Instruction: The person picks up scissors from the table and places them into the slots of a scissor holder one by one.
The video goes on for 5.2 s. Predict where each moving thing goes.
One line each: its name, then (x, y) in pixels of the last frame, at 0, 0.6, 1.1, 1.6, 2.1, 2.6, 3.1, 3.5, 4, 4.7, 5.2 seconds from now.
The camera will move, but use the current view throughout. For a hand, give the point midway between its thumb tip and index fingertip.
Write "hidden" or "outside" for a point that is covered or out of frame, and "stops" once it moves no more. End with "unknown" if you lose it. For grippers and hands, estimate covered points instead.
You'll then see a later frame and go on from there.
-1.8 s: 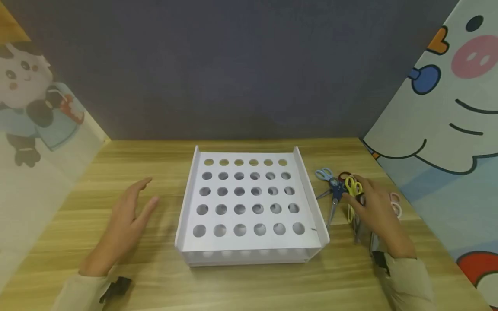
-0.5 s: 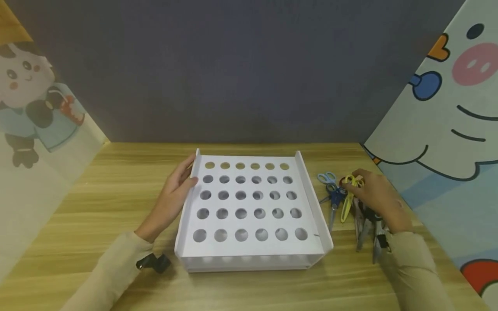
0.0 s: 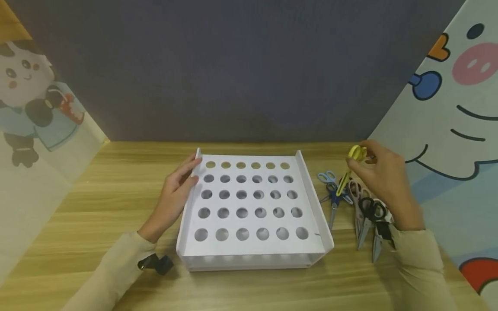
yellow scissors: (352, 164) (323, 135) (294, 146) (289, 155) stops
right hand: (357, 152) (331, 126) (299, 140) (289, 156) (285, 162) (291, 155) (316, 150) (324, 162) (336, 176) (332, 187) (333, 185)

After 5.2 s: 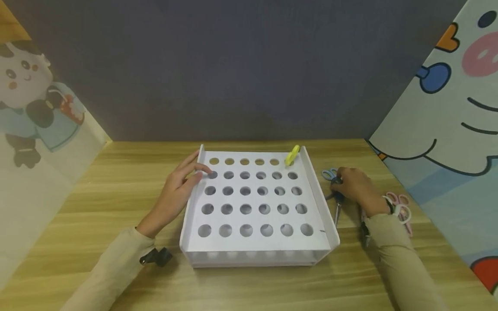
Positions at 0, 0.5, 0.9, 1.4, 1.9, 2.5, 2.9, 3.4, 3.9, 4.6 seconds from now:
dark blue scissors: (339, 198) (344, 190) (342, 182) (338, 166) (340, 154) (339, 143) (340, 124) (297, 122) (265, 136) (259, 149)
right hand: (338, 183) (346, 173) (344, 164) (343, 153) (349, 139) (351, 127) (352, 104) (303, 102) (263, 119) (258, 141)

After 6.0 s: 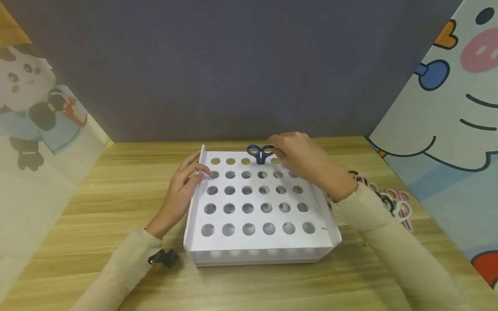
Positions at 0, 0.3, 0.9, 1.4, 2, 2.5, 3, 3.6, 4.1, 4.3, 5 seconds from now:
light blue scissors: (333, 173) (333, 173) (333, 173) (333, 173) (327, 173) (326, 174) (323, 174) (323, 176) (322, 171) (322, 169) (317, 160)
right hand: (273, 148) (290, 152) (322, 148) (327, 154) (324, 172) (328, 174) (324, 174) (318, 168) (319, 162) (319, 159) (322, 150)

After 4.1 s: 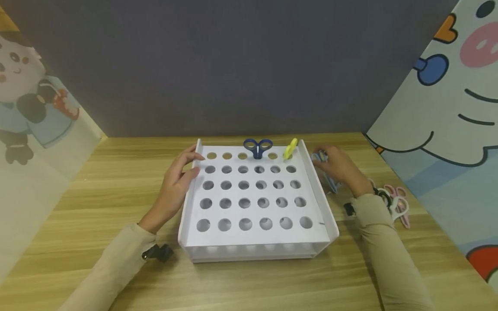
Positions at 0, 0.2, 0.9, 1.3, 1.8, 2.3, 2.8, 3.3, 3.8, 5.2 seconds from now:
light blue scissors: (323, 166) (323, 164) (319, 155) (323, 143) (329, 131) (324, 127) (310, 113) (249, 114) (224, 133) (228, 149)
right hand: (317, 158) (317, 155) (321, 146) (329, 136) (335, 125) (337, 122) (318, 113) (254, 110) (222, 131) (253, 137)

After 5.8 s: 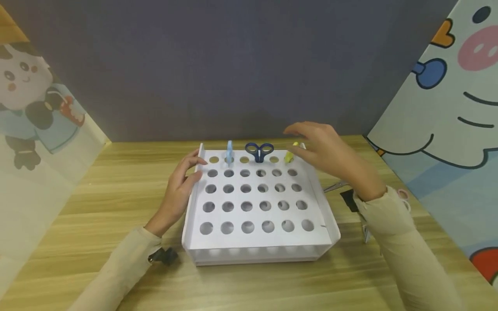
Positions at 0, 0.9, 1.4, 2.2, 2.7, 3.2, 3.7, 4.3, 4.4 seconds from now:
long pale pink scissors: (359, 197) (359, 197) (359, 197) (359, 197) (356, 200) (354, 198) (355, 188) (350, 188) (349, 186)
small red-handled scissors: (342, 183) (342, 183) (342, 183) (339, 180) (331, 181) stops
right hand: (290, 140) (325, 151) (343, 160) (346, 174) (338, 176) (342, 170) (343, 159) stops

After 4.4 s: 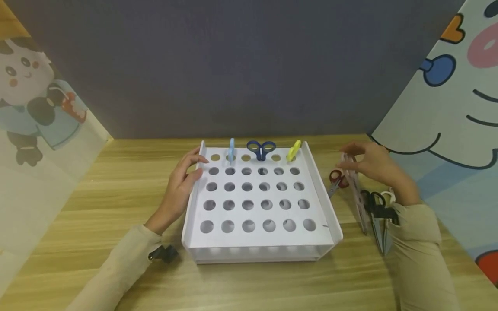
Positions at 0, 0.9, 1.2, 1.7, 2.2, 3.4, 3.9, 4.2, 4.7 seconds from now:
long pale pink scissors: (354, 187) (344, 164) (346, 160) (358, 143) (369, 133) (306, 166) (307, 166) (310, 163) (310, 163)
right hand: (343, 158) (348, 145) (353, 140) (373, 129) (391, 118) (302, 163) (315, 149) (326, 136) (330, 137)

